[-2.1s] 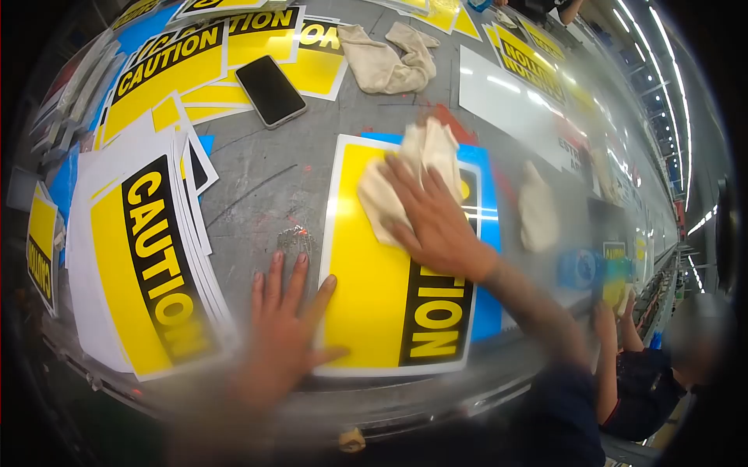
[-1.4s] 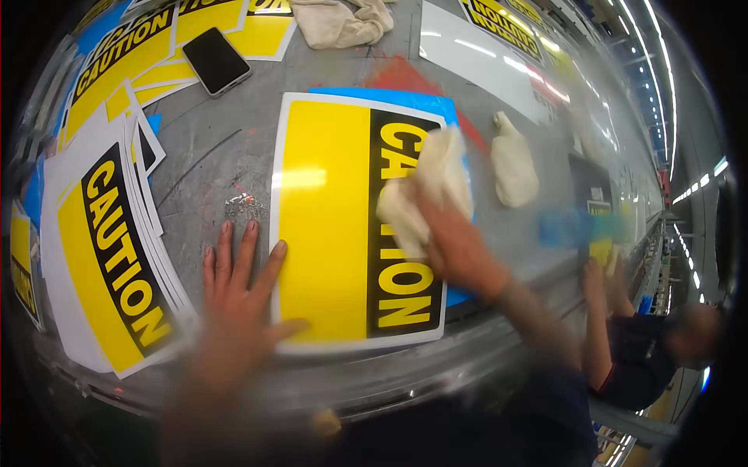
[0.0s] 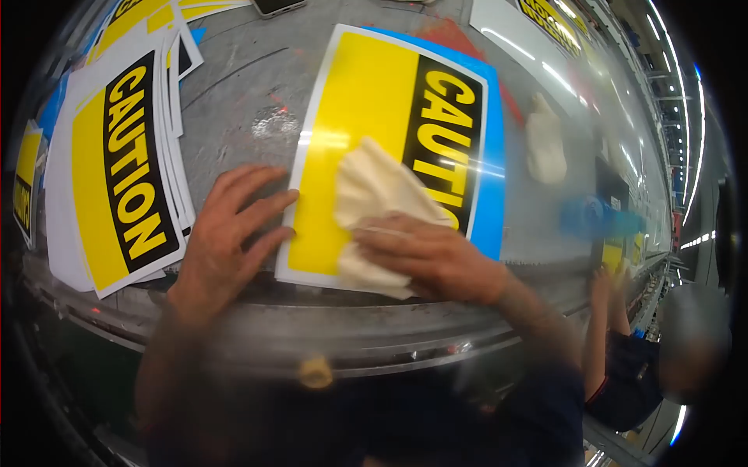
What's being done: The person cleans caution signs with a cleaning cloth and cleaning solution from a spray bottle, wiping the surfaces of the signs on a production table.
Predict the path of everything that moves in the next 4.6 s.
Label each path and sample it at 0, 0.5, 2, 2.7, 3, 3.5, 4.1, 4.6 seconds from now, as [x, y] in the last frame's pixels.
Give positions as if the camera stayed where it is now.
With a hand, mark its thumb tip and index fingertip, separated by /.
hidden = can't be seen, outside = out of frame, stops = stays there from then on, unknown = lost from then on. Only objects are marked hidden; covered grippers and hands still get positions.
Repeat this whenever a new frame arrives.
cream cleaning cloth: [383, 216] [431, 236] [323, 261] [369, 84] [389, 180] [458, 89] [467, 91] [493, 77]
left hand: [284, 241]/[288, 190] [277, 253]/[245, 252] [264, 272]/[242, 256] [277, 286]/[254, 256] [280, 290]/[257, 260] [279, 288]/[255, 259] [289, 307]/[259, 269] [283, 284]/[256, 258]
right hand: [406, 274]/[368, 251] [423, 275]/[424, 226] [349, 260]/[297, 238] [364, 104]/[353, 55] [397, 190]/[376, 140] [431, 135]/[425, 85] [447, 107]/[459, 76] [477, 79]/[480, 62]

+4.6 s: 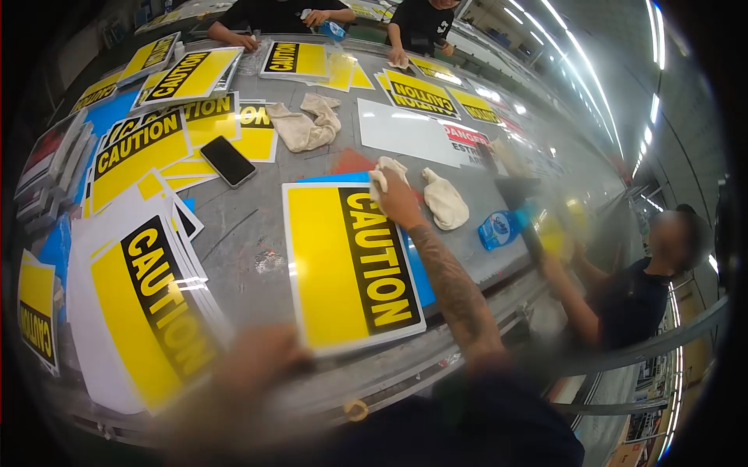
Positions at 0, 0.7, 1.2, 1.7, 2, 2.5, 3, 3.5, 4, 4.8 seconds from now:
cream cleaning cloth: [388, 179] [370, 187] [376, 197] [331, 224] [357, 196] [330, 335] [376, 307] [389, 316] [368, 200] [355, 190]
right hand: [378, 186]/[376, 173] [374, 209]/[363, 186] [381, 224]/[363, 199] [345, 259]/[327, 219] [356, 234]/[346, 197] [347, 333]/[313, 320] [394, 322]/[368, 300] [415, 340]/[385, 317] [370, 229]/[362, 190] [347, 212]/[355, 180]

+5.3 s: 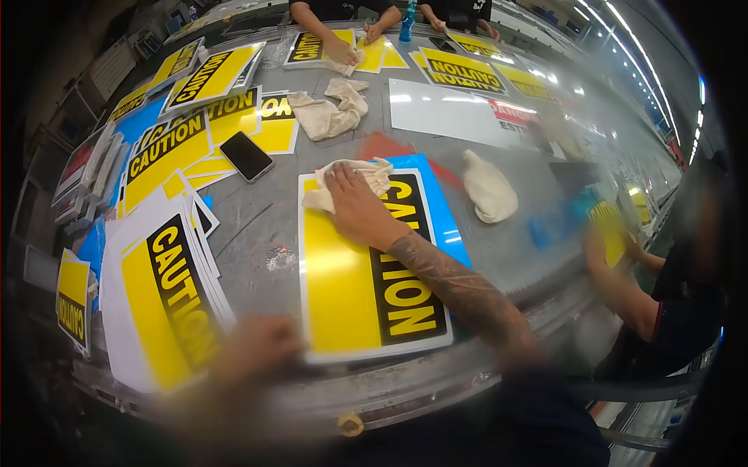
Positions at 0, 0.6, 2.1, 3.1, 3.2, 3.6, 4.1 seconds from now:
cream cleaning cloth: [348, 184] [493, 154] outside [455, 432] [456, 440] [411, 440] [469, 299]
left hand: [303, 346]/[286, 342] [298, 350]/[286, 343] outside/[321, 462] outside/[371, 448] [444, 463]/[391, 418] [396, 441]/[387, 414] [343, 373]/[309, 335]
right hand: [330, 206]/[331, 171] [506, 138]/[492, 130] [402, 417]/[429, 404] [471, 410]/[448, 374] [471, 422]/[445, 384] [453, 339]/[446, 306] [472, 297]/[472, 277]

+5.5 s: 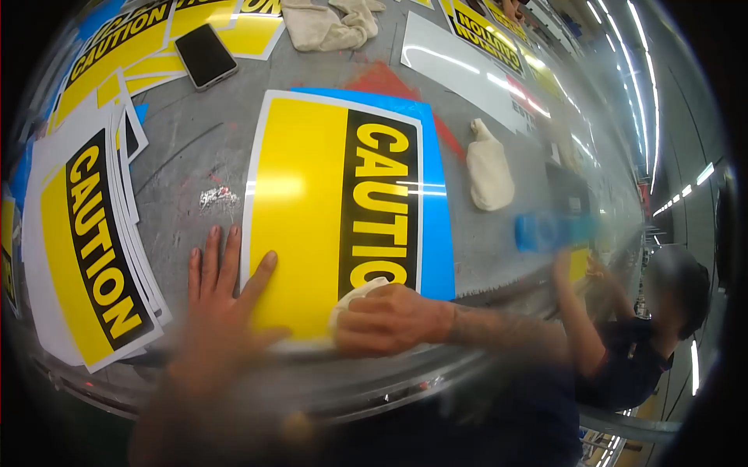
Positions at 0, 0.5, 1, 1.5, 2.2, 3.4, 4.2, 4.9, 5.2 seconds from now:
cream cleaning cloth: [356, 306] [364, 139] [313, 170] [262, 104] [253, 218] [337, 224] [380, 301] [382, 139] [355, 368]
left hand: [276, 334]/[269, 256] [282, 337]/[269, 258] [286, 335]/[268, 258] [287, 332]/[268, 257] [251, 349]/[212, 231] [241, 354]/[233, 252] [240, 354]/[233, 257] [210, 307]/[209, 268] [231, 266]/[221, 258]
right hand: [350, 305]/[348, 295] [354, 151]/[363, 144] [310, 172]/[317, 159] [256, 113]/[270, 102] [258, 263]/[265, 255] [329, 268]/[324, 239] [368, 305]/[375, 301] [375, 146]/[382, 144] [358, 373]/[362, 364]

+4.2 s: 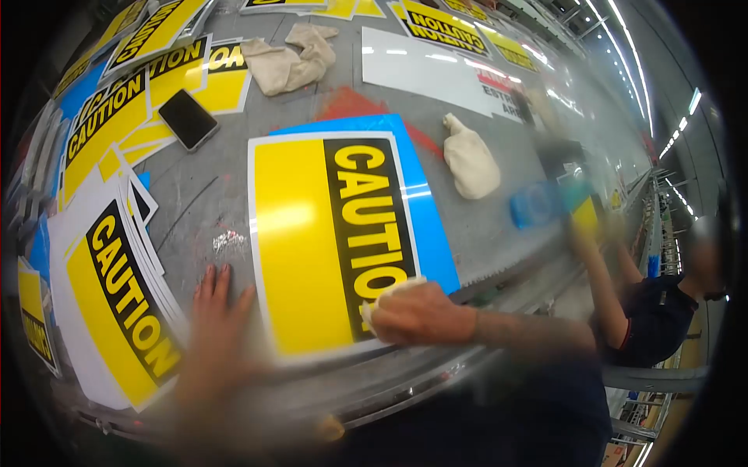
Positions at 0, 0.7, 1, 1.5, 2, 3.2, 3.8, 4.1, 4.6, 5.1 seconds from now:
cream cleaning cloth: [386, 304] [357, 159] [366, 365] [411, 271] [437, 198] [436, 196] [442, 203] [441, 205] [434, 203] [436, 202]
yellow caution sign: [333, 245] [333, 245] [333, 245] [319, 249] [320, 247] [343, 231] [45, 325] [108, 294] [114, 309] [114, 309]
left hand: [271, 372]/[250, 288] [238, 333]/[231, 300] [247, 294]/[238, 290] [388, 161]/[377, 128] [379, 160]/[393, 122] [393, 103]/[392, 96] unknown
right hand: [375, 308]/[380, 304] [353, 167]/[359, 163] [377, 371]/[379, 363] [427, 271]/[437, 263] [445, 173]/[437, 185] [443, 170]/[437, 188] [449, 168]/[433, 173] [445, 167]/[432, 175] [440, 173]/[428, 171] [439, 173]/[430, 182]

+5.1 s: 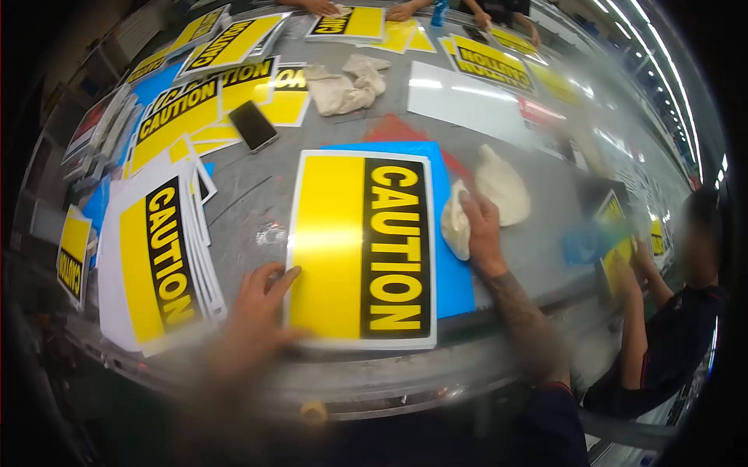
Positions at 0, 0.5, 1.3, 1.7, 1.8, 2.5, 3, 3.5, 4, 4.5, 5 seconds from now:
cream cleaning cloth: [457, 222] [461, 257] [461, 257] [461, 257] [461, 257] [461, 257] [461, 257] [461, 257] [433, 163] [392, 164] [371, 154]
blue spray bottle: [594, 242] [594, 242] [478, 288] [448, 333] [433, 319] [478, 296] [591, 257] [573, 251] stops
left hand: [308, 336]/[297, 271] [310, 355]/[312, 293] [311, 337]/[289, 280] [298, 331]/[272, 274] [296, 329]/[271, 274] [285, 315]/[262, 271] [297, 319]/[283, 275] [286, 333]/[282, 281] [301, 340]/[297, 277] [298, 351]/[295, 279] [298, 347]/[295, 280]
right hand: [461, 194]/[454, 203] [585, 243]/[594, 232] [454, 312]/[456, 286] [399, 362]/[395, 331] [389, 344]/[387, 311] [420, 280]/[433, 246] [629, 200]/[621, 206] [621, 287]/[638, 275] [429, 165]/[435, 156] [384, 182]/[389, 170] [361, 163]/[368, 155]

